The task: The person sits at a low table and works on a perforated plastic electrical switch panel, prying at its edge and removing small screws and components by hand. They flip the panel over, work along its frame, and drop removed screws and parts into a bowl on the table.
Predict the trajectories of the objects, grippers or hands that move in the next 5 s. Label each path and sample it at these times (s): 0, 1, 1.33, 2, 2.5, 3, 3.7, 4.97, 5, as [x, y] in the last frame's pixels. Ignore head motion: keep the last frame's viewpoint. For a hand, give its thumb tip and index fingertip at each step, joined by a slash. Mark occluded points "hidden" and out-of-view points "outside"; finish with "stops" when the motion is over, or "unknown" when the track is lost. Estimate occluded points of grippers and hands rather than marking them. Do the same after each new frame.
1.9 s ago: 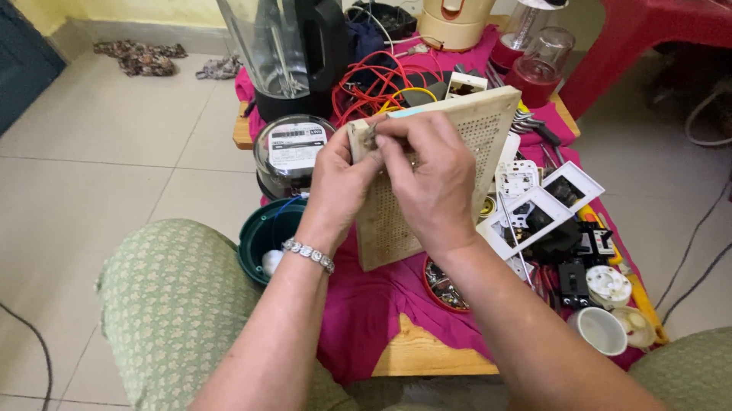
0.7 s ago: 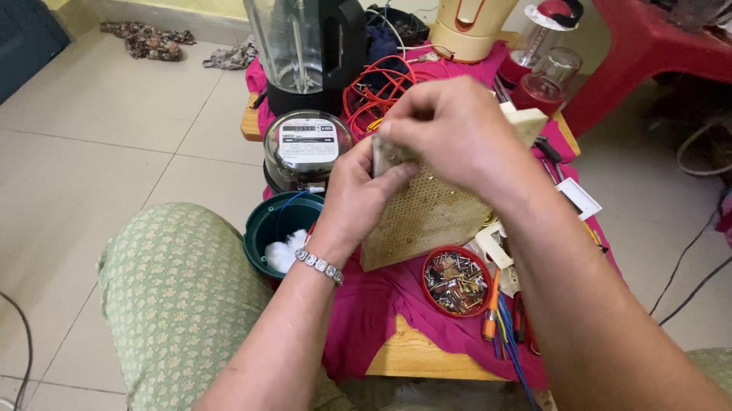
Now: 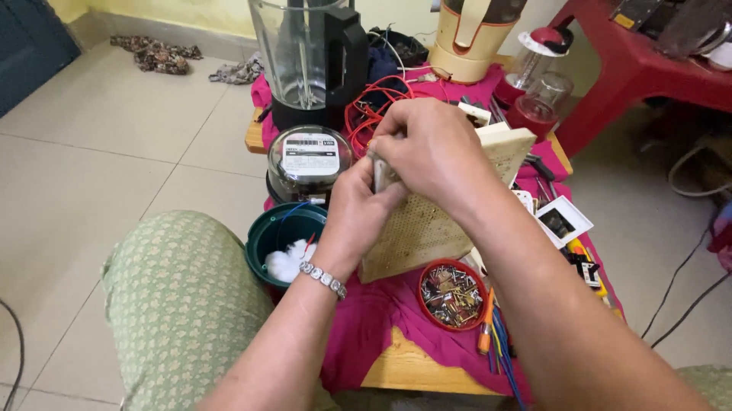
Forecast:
cream perforated plastic switch panel: [432, 210] [433, 207] [432, 206] [430, 198] [433, 200] [437, 208] [464, 201] [478, 187] [479, 187]
small dirty grey cotton wad: [381, 145] [380, 153] [375, 150] [369, 152] [368, 148] hidden hidden [531, 159] [530, 145]
left hand: [410, 189]/[405, 179] [405, 182]/[402, 170] [406, 185]/[401, 167] [405, 179]/[398, 162] [409, 183]/[400, 169] [409, 191]/[406, 170] [459, 167]/[450, 140] [461, 184]/[456, 158] [460, 184]/[456, 158]
right hand: [378, 146]/[376, 144] [395, 166]/[376, 143] [395, 152]/[384, 145] [378, 155]/[373, 146] [378, 154]/[372, 145] [383, 142]/[383, 146] [482, 139]/[479, 143] [533, 153]/[534, 154] [542, 150]/[544, 153]

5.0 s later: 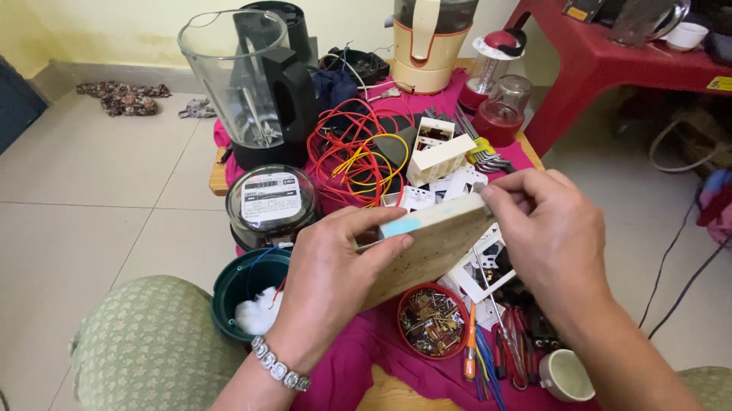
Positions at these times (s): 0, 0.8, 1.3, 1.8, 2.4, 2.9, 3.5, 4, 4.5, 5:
small dirty grey cotton wad: [480, 190] [465, 200] [454, 208] [474, 200] [432, 205] [543, 169] [511, 179] [476, 194] [440, 210] [420, 209]
left hand: [404, 246]/[401, 215] [404, 258]/[398, 201] [400, 257]/[386, 193] [404, 261]/[396, 206] [405, 265]/[398, 228] [404, 263]/[397, 226] [403, 259]/[391, 221] [403, 257]/[393, 217] [398, 253]/[390, 213] [400, 250]/[391, 214]
right hand: [492, 196]/[496, 197] [445, 217]/[448, 214] [467, 212]/[470, 214] [487, 205]/[493, 212] [444, 209]/[446, 213] [558, 163]/[555, 160] [522, 184]/[524, 182] [495, 195]/[503, 199] [450, 214]/[452, 212] [429, 221]/[427, 219]

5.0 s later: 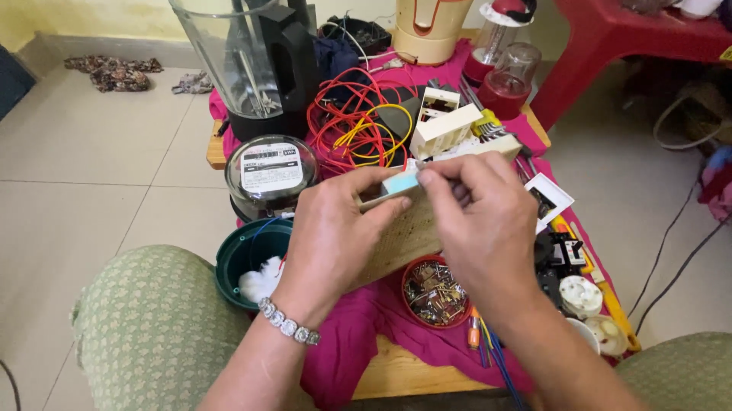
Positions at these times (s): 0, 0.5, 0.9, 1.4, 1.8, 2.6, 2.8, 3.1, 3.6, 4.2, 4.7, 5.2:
cream perforated plastic switch panel: [426, 219] [402, 205] [401, 202] [398, 200] [389, 191] [394, 193] [395, 193] [394, 196] [394, 195] stops
small dirty grey cotton wad: [421, 168] [430, 148] [437, 134] [444, 117] hidden hidden hidden hidden [414, 157] [408, 186] [440, 210] [451, 202]
left hand: [400, 209]/[391, 173] [385, 179]/[378, 153] [374, 178]/[371, 147] [375, 187]/[371, 142] [314, 142]/[338, 136] [313, 141]/[335, 138] [312, 140]/[335, 137] [316, 141]/[339, 139] [313, 143]/[336, 141] [312, 141]/[333, 138] [313, 141]/[333, 137] [305, 138]/[327, 133]
right hand: [430, 179]/[428, 178] [400, 157]/[400, 154] [425, 132]/[428, 139] [444, 126]/[450, 122] [393, 134]/[397, 129] [333, 178]/[340, 176] [338, 209]/[340, 212] [408, 149]/[411, 157] [414, 155]/[419, 159] [414, 184]/[411, 192] [436, 214]/[444, 215] [451, 205]/[456, 208]

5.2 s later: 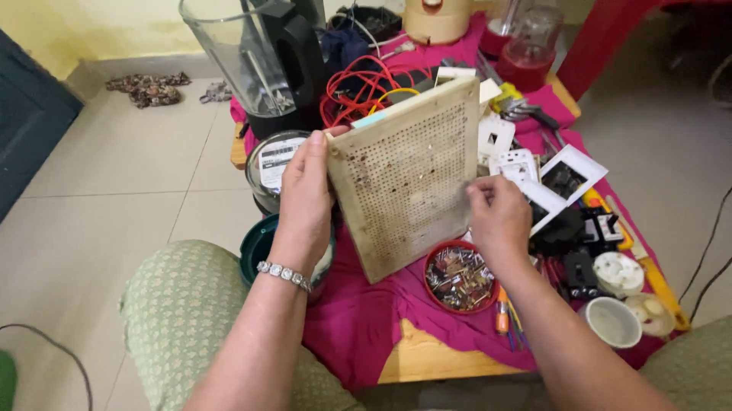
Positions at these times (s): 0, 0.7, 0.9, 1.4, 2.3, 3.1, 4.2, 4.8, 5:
cream perforated plastic switch panel: [405, 178] [402, 144] [401, 155] [443, 160] [447, 186] [430, 197] [397, 242] [386, 241] [383, 246]
small dirty grey cotton wad: [469, 190] [504, 105] [503, 103] [534, 82] [527, 99] [455, 117] [399, 173] [389, 177] [396, 181]
left hand: [316, 133]/[338, 127] [291, 164]/[296, 149] [339, 192]/[315, 183] [378, 224]/[366, 195] [365, 243]/[336, 203] [381, 245]/[376, 215] [359, 313]/[343, 277] [349, 311]/[337, 272] [348, 305]/[338, 267]
right hand: [469, 193]/[474, 195] [516, 105]/[516, 101] [511, 103]/[511, 99] [546, 83]/[547, 77] [523, 95]/[529, 89] [455, 123]/[461, 105] [410, 180]/[406, 167] [397, 182]/[397, 172] [399, 184]/[402, 173]

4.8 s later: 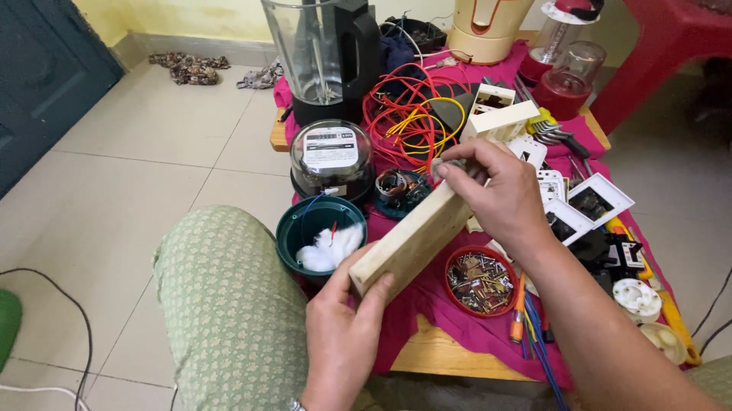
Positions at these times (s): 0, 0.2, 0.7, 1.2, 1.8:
cream perforated plastic switch panel: [428, 226] [426, 229] [424, 237] [432, 241] [436, 219]
small dirty grey cotton wad: [437, 168] [444, 171] [441, 197] [455, 200] hidden
left hand: [385, 285]/[376, 249] [386, 280]/[379, 244] [397, 275]/[391, 242] [403, 287]/[399, 253] [396, 285]/[399, 248]
right hand: [444, 173]/[444, 164] [447, 174]/[452, 164] [453, 202]/[438, 192] [465, 205]/[461, 196] [396, 265]/[395, 259]

